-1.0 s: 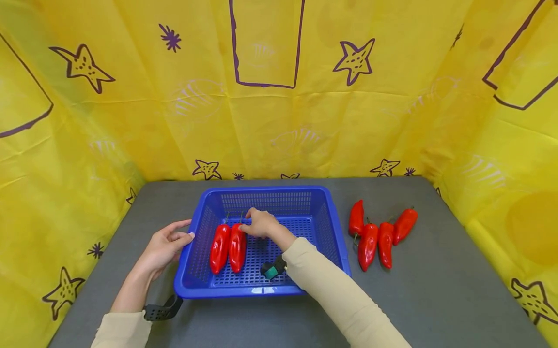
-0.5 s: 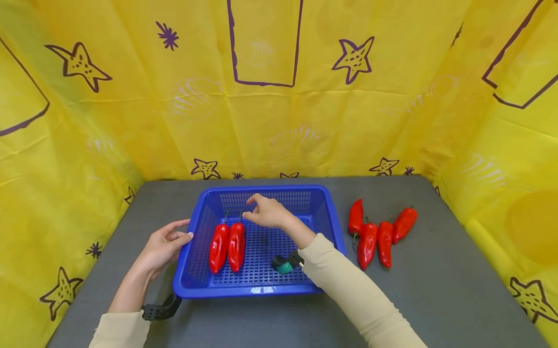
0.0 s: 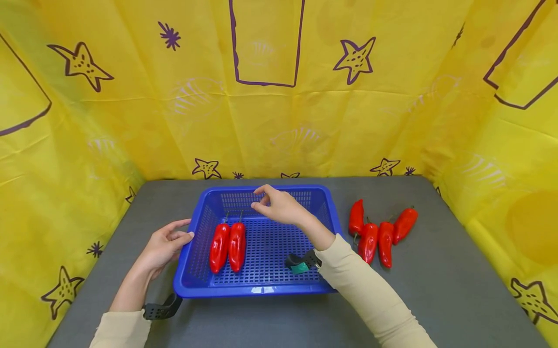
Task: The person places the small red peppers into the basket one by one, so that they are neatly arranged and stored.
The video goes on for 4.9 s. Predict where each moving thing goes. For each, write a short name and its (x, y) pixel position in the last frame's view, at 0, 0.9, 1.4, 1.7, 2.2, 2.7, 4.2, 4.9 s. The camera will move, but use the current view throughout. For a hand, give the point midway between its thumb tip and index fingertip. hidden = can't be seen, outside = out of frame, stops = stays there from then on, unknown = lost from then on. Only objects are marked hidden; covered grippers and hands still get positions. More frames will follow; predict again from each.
right hand: (249, 201) (296, 180) (333, 172) (360, 171) (402, 178) (422, 193) (413, 215) (411, 216)

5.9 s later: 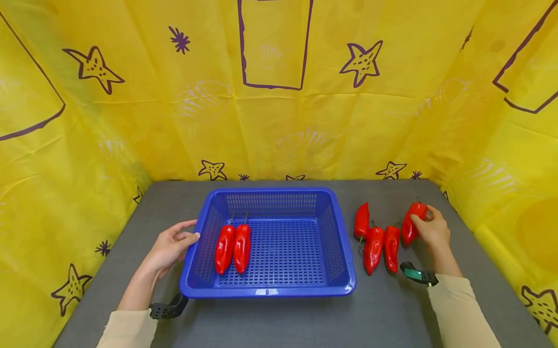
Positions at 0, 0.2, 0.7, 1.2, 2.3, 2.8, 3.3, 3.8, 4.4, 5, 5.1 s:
small red pepper: (412, 222) (411, 218) (402, 208) (389, 203) (350, 190) (332, 193) (313, 199) (298, 204) (285, 212) (272, 224) (270, 225)
right hand: (423, 211) (422, 206) (411, 196) (396, 189) (353, 175) (332, 178) (312, 184) (295, 190) (281, 198) (266, 210) (263, 212)

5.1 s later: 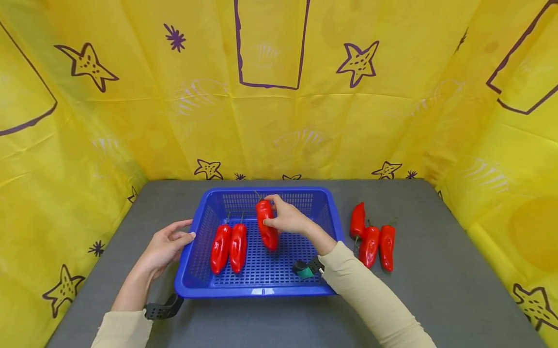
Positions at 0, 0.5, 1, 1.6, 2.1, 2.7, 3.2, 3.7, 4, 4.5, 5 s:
small red pepper: (267, 225) (261, 233) (259, 238) (257, 243) (258, 245) (257, 246) stops
right hand: (260, 212) (253, 220) (252, 225) (251, 231) (251, 233) (252, 234) (251, 234) (251, 233) (253, 229) (252, 217) (253, 205)

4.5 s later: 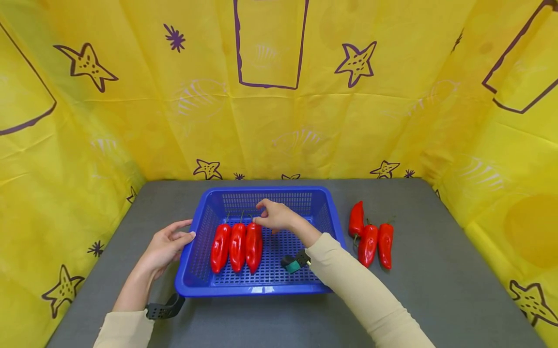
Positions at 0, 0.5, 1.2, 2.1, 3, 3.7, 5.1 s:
right hand: (251, 216) (253, 204) (277, 187) (324, 191) (376, 210) (393, 224) (388, 237)

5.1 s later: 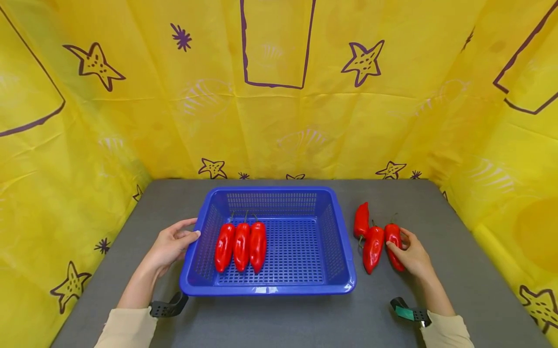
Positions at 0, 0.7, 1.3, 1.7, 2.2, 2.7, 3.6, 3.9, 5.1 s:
small red pepper: (394, 247) (397, 245) (397, 245) (398, 238) (397, 226) (389, 212) (359, 193) (344, 193) (305, 205)
right hand: (394, 238) (395, 238) (394, 239) (395, 232) (395, 220) (385, 205) (353, 187) (338, 186) (298, 198)

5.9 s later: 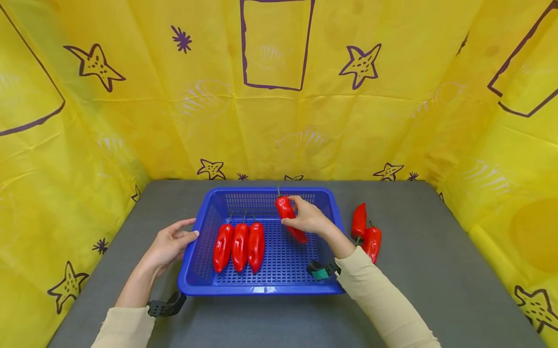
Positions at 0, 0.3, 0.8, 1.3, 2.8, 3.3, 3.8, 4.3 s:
small red pepper: (289, 219) (286, 224) (284, 230) (281, 238) (276, 243) stops
right hand: (282, 211) (278, 214) (274, 222) (271, 229) stops

